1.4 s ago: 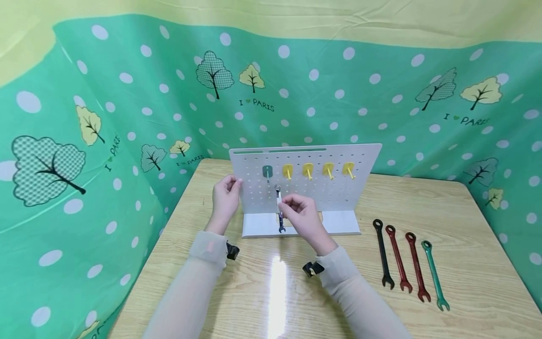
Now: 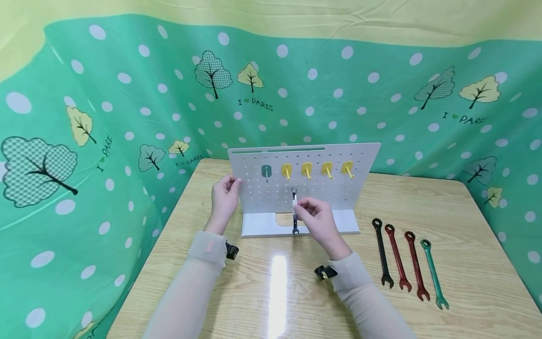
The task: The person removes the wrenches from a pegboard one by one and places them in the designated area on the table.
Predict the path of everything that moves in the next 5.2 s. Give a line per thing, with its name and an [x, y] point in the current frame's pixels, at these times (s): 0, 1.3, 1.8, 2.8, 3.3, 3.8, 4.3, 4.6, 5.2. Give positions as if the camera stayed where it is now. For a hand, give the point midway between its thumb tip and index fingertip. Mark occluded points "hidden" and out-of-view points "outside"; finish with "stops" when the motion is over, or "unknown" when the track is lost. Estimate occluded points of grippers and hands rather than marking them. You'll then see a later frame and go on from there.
small silver wrench: [295, 210] [317, 210] [331, 212] [349, 215] [356, 218] [365, 222] [375, 225] [379, 226] [385, 229]
right hand: [292, 209] [315, 208] [330, 209] [348, 212] [355, 214] [364, 217] [375, 221] [379, 222] [386, 225]

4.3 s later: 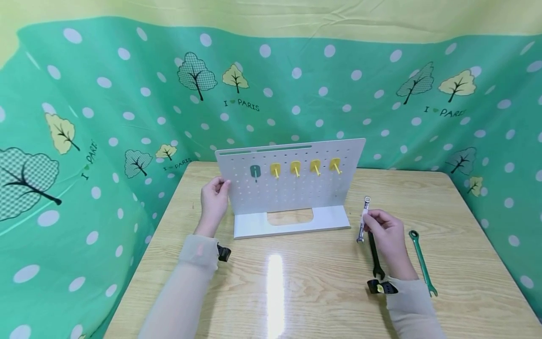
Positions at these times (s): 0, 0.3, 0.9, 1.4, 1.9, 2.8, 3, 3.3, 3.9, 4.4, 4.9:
small silver wrench: [363, 219] [367, 220] [373, 223] [382, 226] [389, 230] [403, 236] [405, 238] [410, 240] [419, 244] [426, 247] [432, 252]
right hand: [363, 216] [367, 217] [373, 219] [381, 224] [390, 228] [403, 233] [406, 235] [410, 236] [419, 241] [425, 244] [432, 250]

